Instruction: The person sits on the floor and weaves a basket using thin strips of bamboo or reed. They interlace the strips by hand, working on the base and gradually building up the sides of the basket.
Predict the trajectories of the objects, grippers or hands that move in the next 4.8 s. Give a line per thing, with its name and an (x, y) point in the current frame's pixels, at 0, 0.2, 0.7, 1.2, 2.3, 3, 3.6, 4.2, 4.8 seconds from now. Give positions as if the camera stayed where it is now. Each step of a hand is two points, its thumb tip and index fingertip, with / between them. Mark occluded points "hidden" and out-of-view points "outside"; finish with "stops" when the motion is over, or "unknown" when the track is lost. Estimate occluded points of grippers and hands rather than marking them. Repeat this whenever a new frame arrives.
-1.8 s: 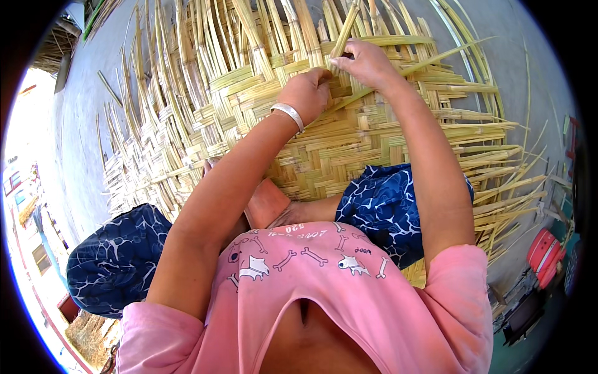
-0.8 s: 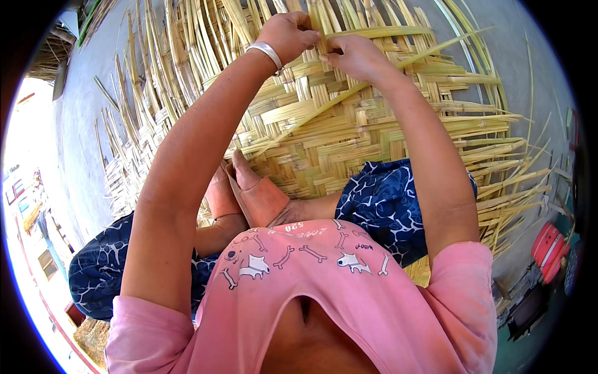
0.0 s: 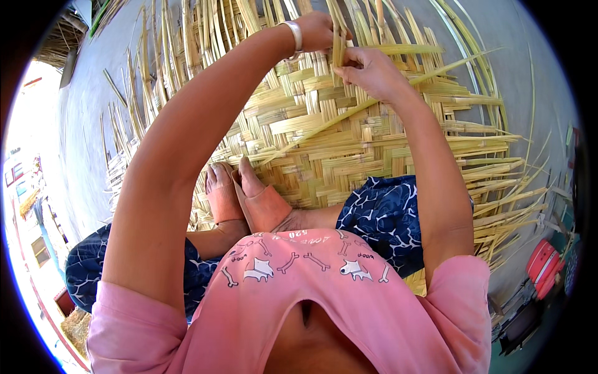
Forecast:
flat green-yellow reed strip: (388, 50) (390, 49) (383, 29) (365, 5) (353, 13) (334, 10) (333, 7) (382, 32) (391, 52)
left hand: (346, 42)/(345, 37) (355, 54)/(354, 44) (362, 49)/(351, 39) (355, 35)/(340, 29) (346, 42)/(341, 39) (339, 35)/(328, 36) (339, 36)/(332, 38) (354, 48)/(347, 42) (363, 42)/(360, 28)
right hand: (338, 70)/(340, 65) (340, 76)/(341, 67) (339, 75)/(338, 67) (337, 72)/(335, 67) (334, 59)/(336, 55) (379, 24)/(373, 19) (348, 20)/(357, 16) (392, 21)/(386, 16) (410, 50)/(404, 45)

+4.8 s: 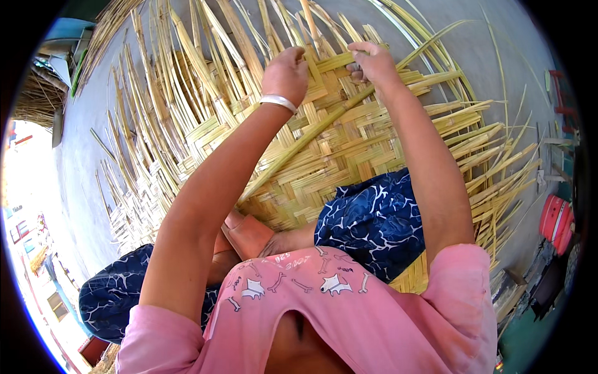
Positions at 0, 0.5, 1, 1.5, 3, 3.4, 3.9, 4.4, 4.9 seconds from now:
flat green-yellow reed strip: (336, 62) (360, 46) (323, 35) (337, 62) hidden hidden (213, 125) stops
long tapered green reed strip: (338, 113) (338, 113) (338, 113) (338, 113) (284, 102) (233, 136) stops
thin pale yellow reed strip: hidden hidden hidden hidden (263, 173) (260, 169) (206, 151) (171, 130) (166, 114)
left hand: (304, 62)/(300, 48) (348, 60)/(331, 57) (330, 49)/(319, 50) (330, 61)/(331, 56) (238, 135)/(224, 131) (255, 178)/(252, 163) (235, 152)/(230, 147) (167, 121)/(170, 120) (163, 115)/(162, 111)
right hand: (353, 54)/(347, 51) (392, 28)/(386, 25) (344, 27)/(343, 31) (345, 38)/(346, 39) (309, 164)/(307, 157) (313, 160)/(311, 154) (302, 152)/(307, 140) (240, 105)/(233, 94) (224, 81)/(228, 73)

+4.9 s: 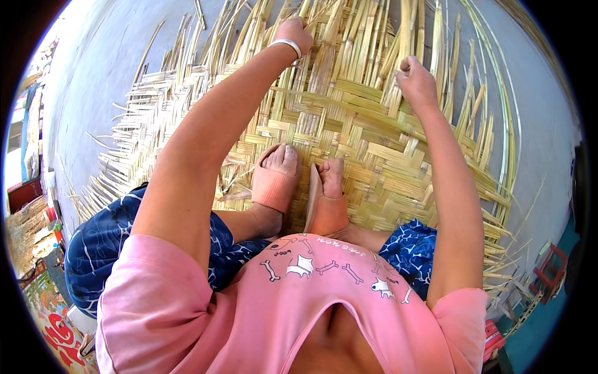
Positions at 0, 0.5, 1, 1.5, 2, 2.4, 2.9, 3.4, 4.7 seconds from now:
thin pale yellow reed strip: (304, 33) (299, 40) (293, 50) (295, 48) (294, 47) (296, 48) (334, 32) (325, 36) (408, 48)
left hand: (302, 30)/(301, 25) (303, 34)/(299, 32) (304, 48)/(302, 51) (308, 36)/(316, 42) (305, 30)/(318, 35) (303, 32)/(315, 37) (335, 38)/(341, 44) (328, 37)/(338, 46) (327, 59)/(327, 57)
right hand: (399, 71)/(404, 68) (409, 76)/(409, 67) (384, 63)/(399, 67) (384, 59)/(392, 67) (393, 60)/(396, 58) (416, 32)/(399, 31) (382, 29)/(362, 27) (364, 29)/(356, 27) (416, 44)/(408, 42)

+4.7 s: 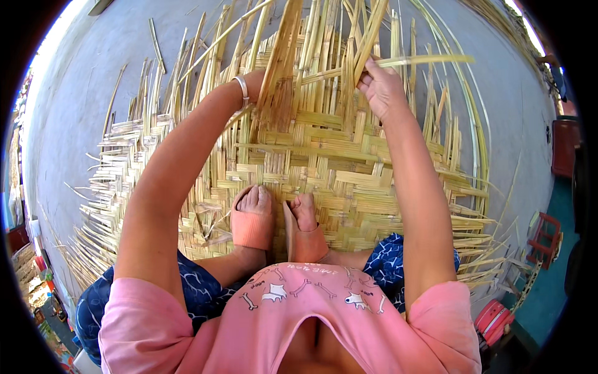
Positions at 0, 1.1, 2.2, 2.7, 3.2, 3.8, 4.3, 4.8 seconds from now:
thin pale yellow reed strip: (364, 67) (402, 128) (349, 105) (348, 102) (396, 88) (412, 134) (409, 122) (410, 123)
left hand: (285, 92)/(285, 89) (223, 100)/(219, 98) (361, 105)/(354, 103) (356, 104)/(348, 101) (362, 111)/(357, 104) (353, 114)/(353, 104) (355, 127)/(353, 108) (353, 132)/(353, 113)
right hand: (372, 62)/(363, 61) (395, 119)/(382, 112) (371, 79)/(377, 78) (374, 80)/(376, 78) (381, 88)/(381, 85) (396, 128)/(394, 121) (396, 118)/(394, 113) (396, 121)/(395, 118)

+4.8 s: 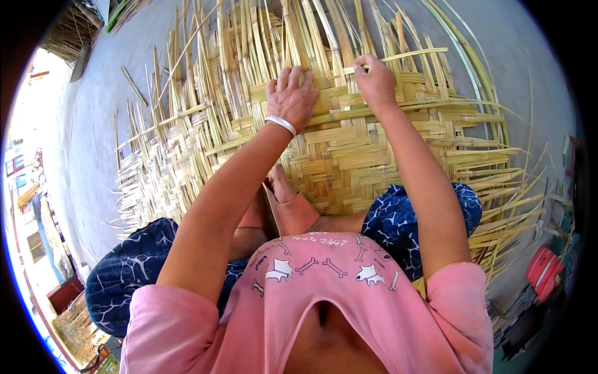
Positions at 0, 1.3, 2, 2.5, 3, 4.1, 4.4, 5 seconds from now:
thin pale yellow reed strip: (376, 62) (359, 33) (361, 36) (358, 35) (354, 41) (381, 62) (388, 65) (402, 66)
left hand: (316, 93)/(309, 74) (357, 58)/(350, 63) (359, 60)/(351, 65) (361, 57)/(354, 64) (354, 53)/(348, 58) (361, 58)/(359, 54) (361, 75)/(358, 64) (374, 70)/(371, 66)
right hand: (359, 65)/(357, 63) (390, 46)/(392, 50) (395, 50)/(392, 45) (378, 50)/(383, 48) (367, 52)/(373, 50) (396, 51)/(395, 49) (398, 61)/(399, 59) (421, 64)/(417, 59)

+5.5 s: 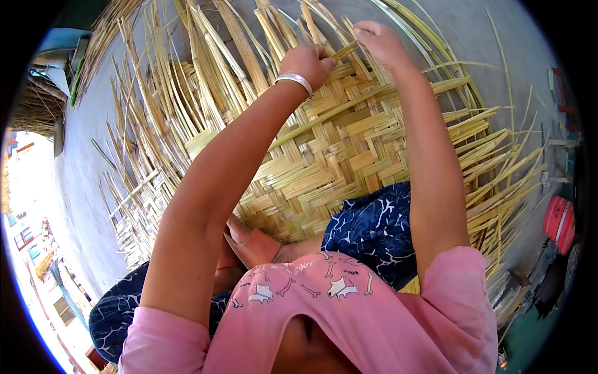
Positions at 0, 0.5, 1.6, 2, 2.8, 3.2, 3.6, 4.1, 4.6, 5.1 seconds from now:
thin pale yellow reed strip: (344, 51) (318, 40) (317, 39) (321, 54) (336, 76) (323, 81) hidden hidden hidden hidden
narrow straw-colored reed strip: (134, 192) (134, 192) (134, 192) (134, 192) (134, 192) (134, 192) (134, 192) (137, 186) (124, 206) (120, 181)
left hand: (333, 60)/(324, 61) (320, 52)/(314, 57) (320, 53)/(310, 56) (324, 60)/(318, 61) (337, 88)/(327, 72) (340, 96)/(331, 80) (323, 156)/(325, 141) (150, 164)/(154, 168) (145, 171)/(147, 172) (131, 160)/(145, 154)
right hand: (353, 33)/(353, 28) (330, 26)/(332, 24) (326, 42)/(331, 30) (326, 49)/(331, 30) (343, 53)/(345, 43) (342, 54)/(345, 38) (272, 112)/(272, 85) (280, 127)/(282, 95) (170, 171)/(165, 158) (159, 167)/(166, 160)

